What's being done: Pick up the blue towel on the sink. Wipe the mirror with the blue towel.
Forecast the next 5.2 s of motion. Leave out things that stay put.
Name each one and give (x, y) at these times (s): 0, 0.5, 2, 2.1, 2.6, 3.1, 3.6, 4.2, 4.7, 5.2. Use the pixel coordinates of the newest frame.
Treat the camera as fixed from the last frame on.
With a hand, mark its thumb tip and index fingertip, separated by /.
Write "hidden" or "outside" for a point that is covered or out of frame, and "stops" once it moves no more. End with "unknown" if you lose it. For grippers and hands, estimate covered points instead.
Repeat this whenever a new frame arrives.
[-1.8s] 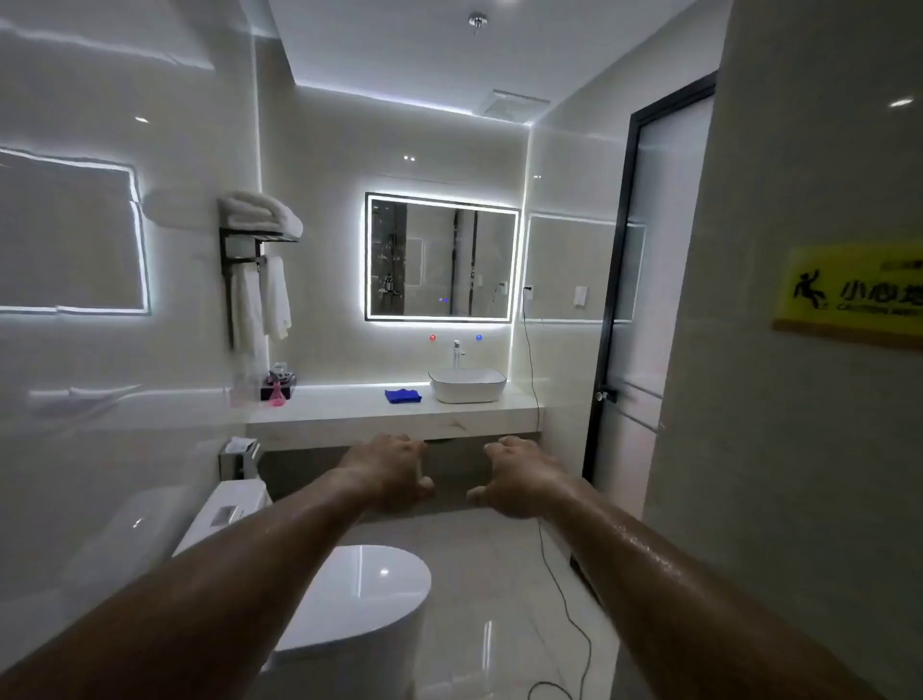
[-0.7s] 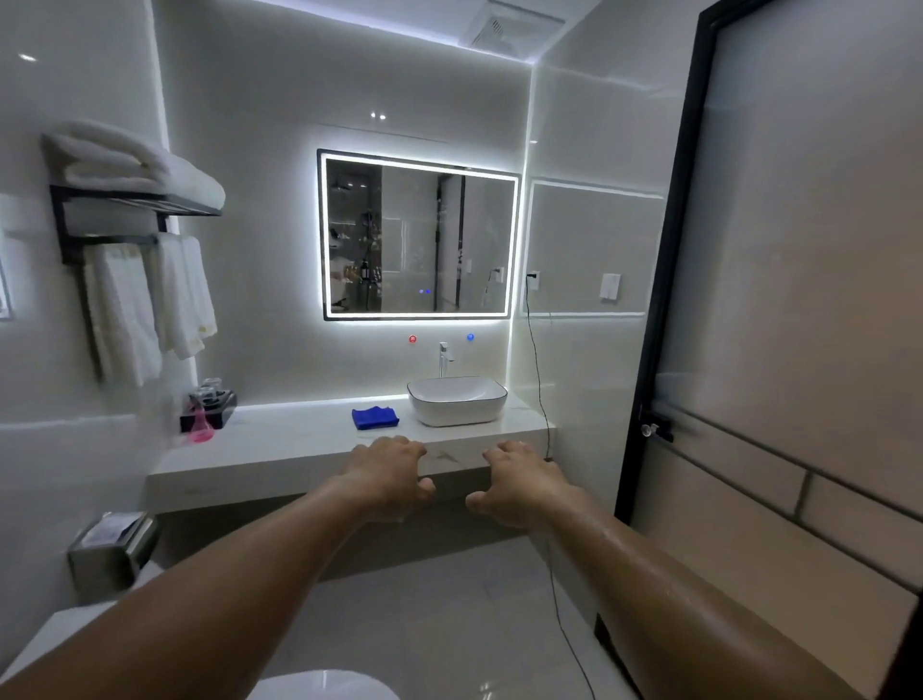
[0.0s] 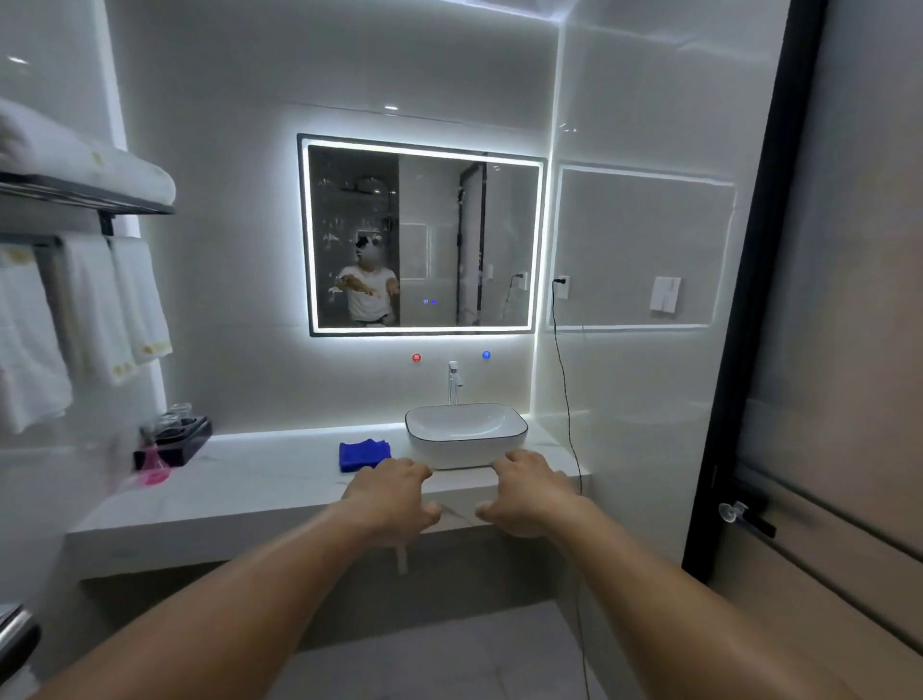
blue towel: (365, 455) (365, 455) (365, 455) (365, 455) (365, 455) (365, 457) (363, 450) (346, 365) (332, 316) (330, 315)
left hand: (438, 504)/(432, 466) (425, 428)/(421, 415) (351, 395)/(348, 388) (351, 400)/(349, 394) (356, 434)/(353, 428) (355, 453)/(352, 448) (352, 444)/(350, 442) (338, 369)/(337, 364) (323, 311)/(321, 307) (324, 311)/(319, 307)
right hand: (475, 506)/(493, 465) (450, 431)/(460, 408) (360, 399)/(366, 394) (362, 405)/(368, 401) (366, 435)/(370, 431) (367, 447)/(369, 443) (366, 444)/(370, 446) (357, 365)/(362, 367) (345, 313)/(349, 310) (329, 329)/(338, 314)

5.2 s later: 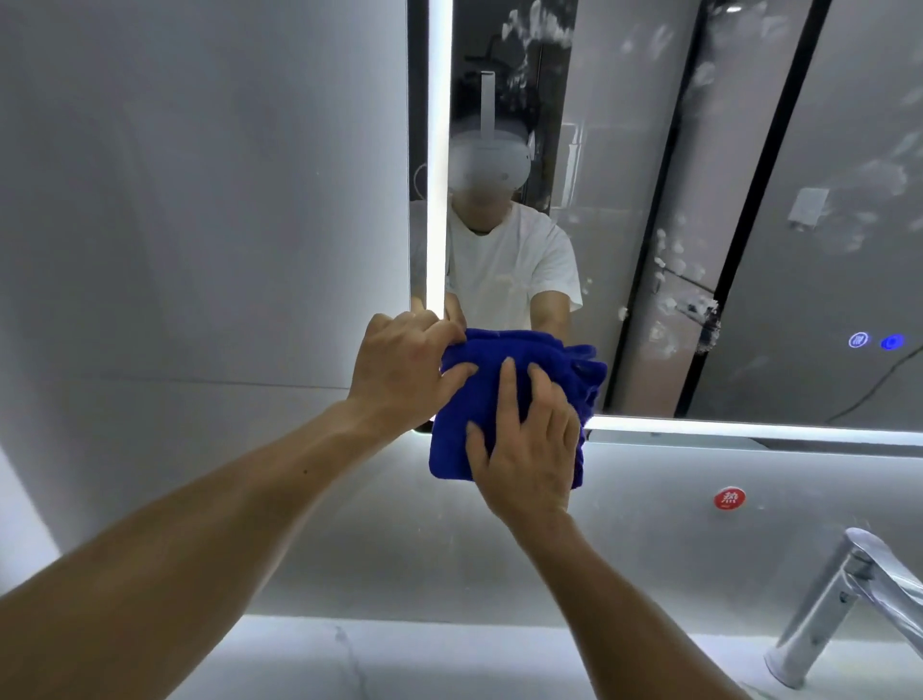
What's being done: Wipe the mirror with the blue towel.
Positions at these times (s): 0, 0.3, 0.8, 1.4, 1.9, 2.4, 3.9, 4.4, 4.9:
blue towel: (508, 407) (509, 403) (516, 408) (472, 375) (525, 241) (507, 438) (488, 331) (497, 342) (502, 304)
left hand: (472, 359)/(456, 340) (432, 343)/(433, 337) (420, 321)/(424, 298) (375, 292)/(360, 231) (354, 295)/(332, 228) (366, 301)/(343, 231) (347, 295)/(324, 224) (357, 285)/(337, 213) (360, 282)/(338, 208)
right hand: (483, 419)/(518, 367) (434, 420)/(492, 362) (470, 443)/(468, 396) (432, 416)/(409, 365) (471, 259)/(490, 191) (496, 478)/(460, 449) (450, 360)/(454, 309) (469, 352)/(476, 298) (458, 308)/(466, 252)

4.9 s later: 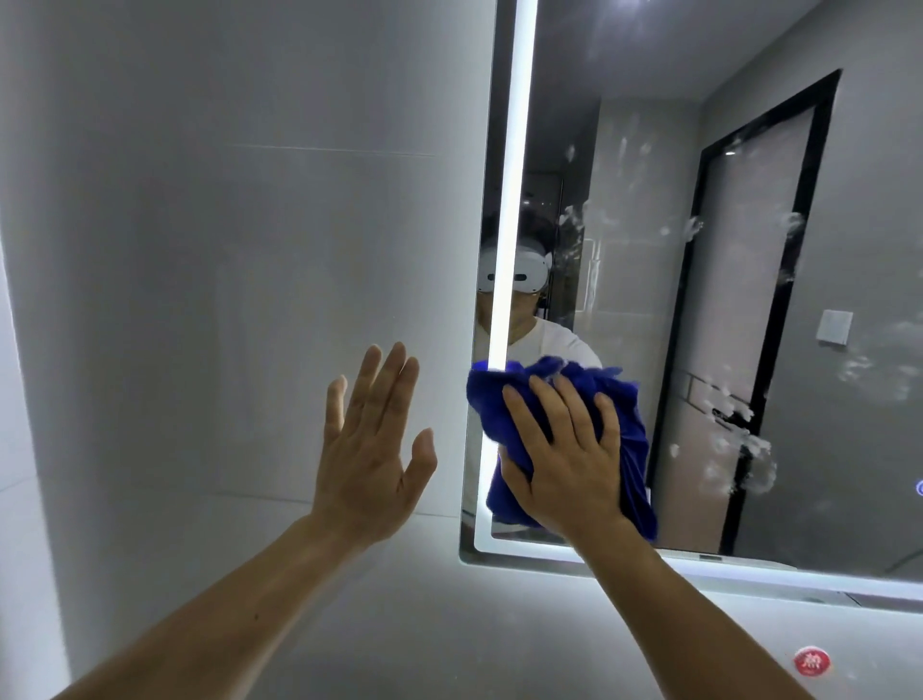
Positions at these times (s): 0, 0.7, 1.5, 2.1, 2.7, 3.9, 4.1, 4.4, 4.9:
blue towel: (564, 447) (562, 447) (549, 433) (562, 478) (544, 516) (536, 503) (567, 421) (575, 399) (572, 390)
left hand: (430, 421)/(415, 355) (436, 425)/(425, 361) (477, 404)/(460, 345) (528, 404)/(520, 403) (522, 383)/(519, 364) (562, 431)/(535, 377) (546, 384)/(547, 352) (527, 350)/(520, 325) (476, 326)/(472, 300)
right hand: (512, 440)/(521, 388) (520, 449)/(522, 391) (500, 410)/(533, 354) (523, 468)/(563, 413) (589, 442)/(561, 451) (551, 446)/(551, 391) (589, 385)/(604, 357) (583, 374)/(590, 330) (490, 397)/(542, 323)

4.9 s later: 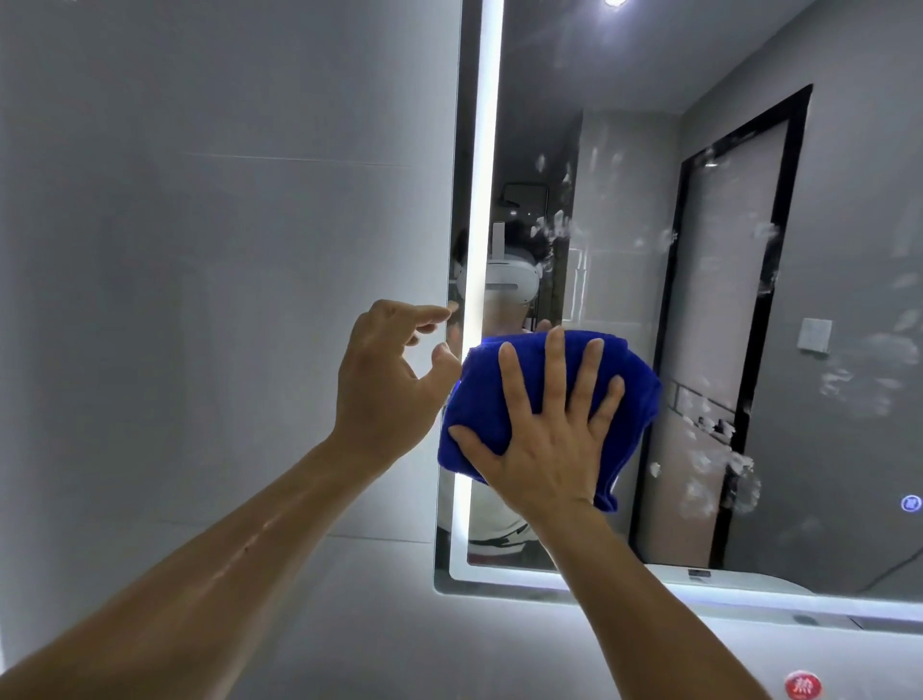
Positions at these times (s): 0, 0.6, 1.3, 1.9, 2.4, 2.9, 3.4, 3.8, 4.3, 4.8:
blue towel: (548, 408) (589, 358) (584, 247) (618, 245) (568, 352) (549, 203) (599, 118) (570, 236) (562, 153) (612, 36)
left hand: (444, 344)/(440, 316) (442, 306)/(425, 247) (424, 260)/(395, 183) (436, 209)/(404, 122) (430, 184)/(402, 102) (409, 141)/(380, 51) (411, 99)/(385, 11) (417, 70)/outside (451, 47)/outside (461, 14)/outside
right hand: (463, 416)/(516, 339) (524, 336)/(566, 280) (523, 222)/(563, 167) (567, 210)/(599, 160) (517, 367)/(514, 308) (487, 191)/(511, 132) (556, 57)/outside (522, 235)/(525, 172) (496, 142)/(511, 79) outside

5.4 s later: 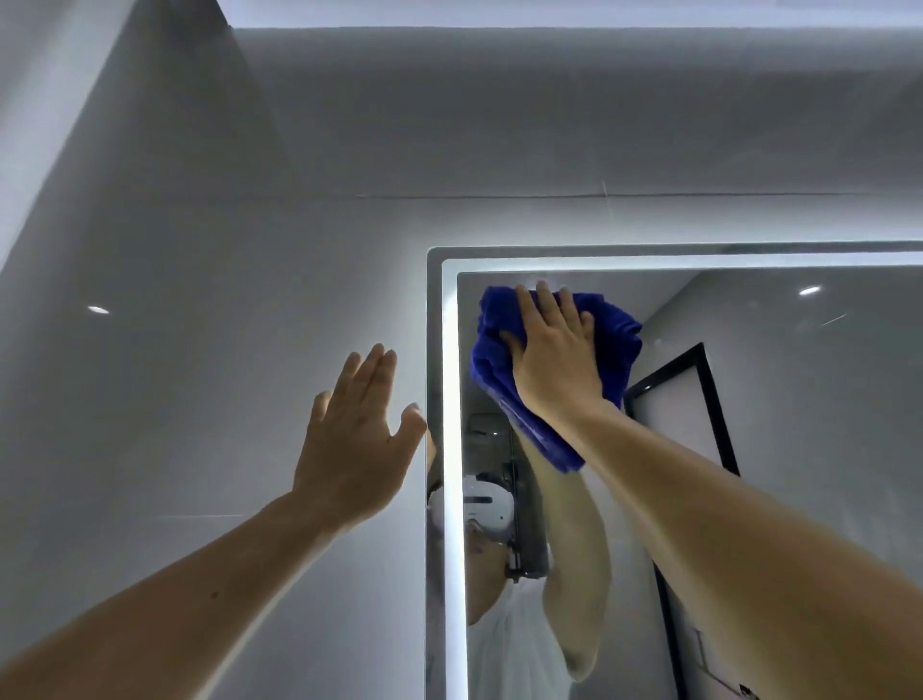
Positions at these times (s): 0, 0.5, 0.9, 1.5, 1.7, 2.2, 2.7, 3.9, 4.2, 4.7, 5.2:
blue towel: (554, 364) (534, 380) (495, 299) (482, 284) (472, 343) (496, 454) (524, 311) (547, 464) (539, 588) (517, 547) outside
left hand: (415, 401)/(390, 340) (405, 355)/(382, 301) (388, 317)/(363, 271) (366, 332)/(343, 281) (364, 341)/(344, 291) (379, 404)/(359, 343) (397, 362)/(374, 303) (419, 380)/(394, 322) (418, 423)/(393, 358) (383, 498)/(358, 428) (392, 572)/(370, 485)
right hand: (511, 327)/(521, 283) (496, 366)/(481, 326) (450, 277)/(451, 232) (438, 259)/(442, 219) (426, 333)/(423, 291) (461, 465)/(442, 415) (485, 280)/(497, 242) (497, 447)/(498, 392) (486, 590)/(488, 536) (462, 530)/(478, 470) outside

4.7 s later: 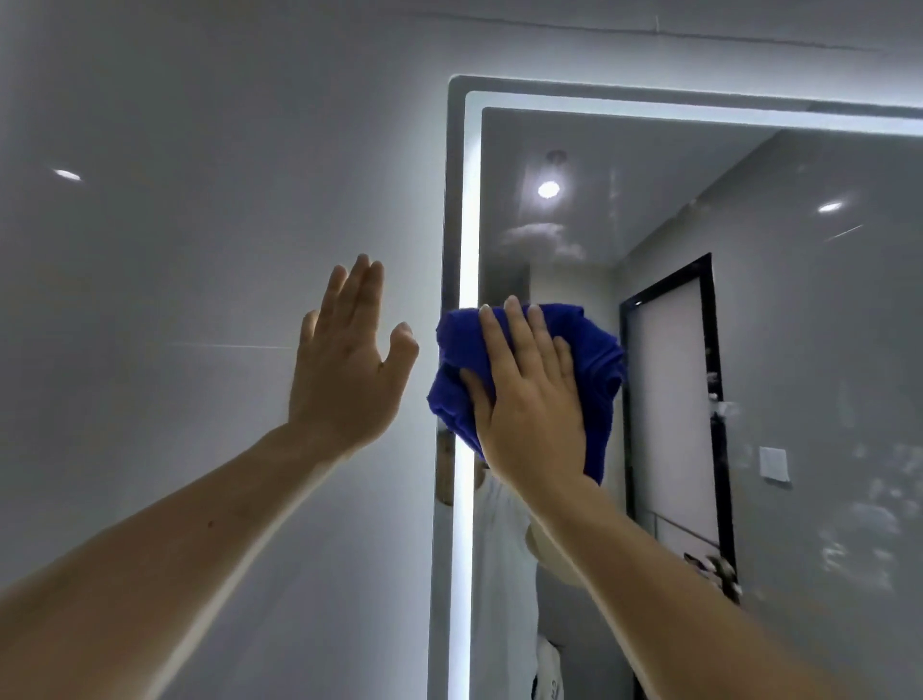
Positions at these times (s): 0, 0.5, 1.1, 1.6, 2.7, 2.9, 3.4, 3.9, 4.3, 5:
blue towel: (528, 385) (520, 697) (551, 246) (543, 532) outside outside outside (708, 636) (741, 651) outside
left hand: (402, 320)/(374, 256) (412, 382)/(388, 307) (402, 280)/(371, 198) (424, 382)/(398, 305) (432, 658)/(402, 569) (447, 662)/(419, 571) (498, 650)/(468, 556) (569, 584)/(540, 501) (586, 553)/(564, 474) (585, 571)/(547, 485)
right hand: (475, 369)/(495, 313) outside (512, 206)/(528, 160) (491, 553)/(480, 491) outside outside/(577, 656) outside (641, 617)/(660, 550) (669, 638)/(692, 565) outside

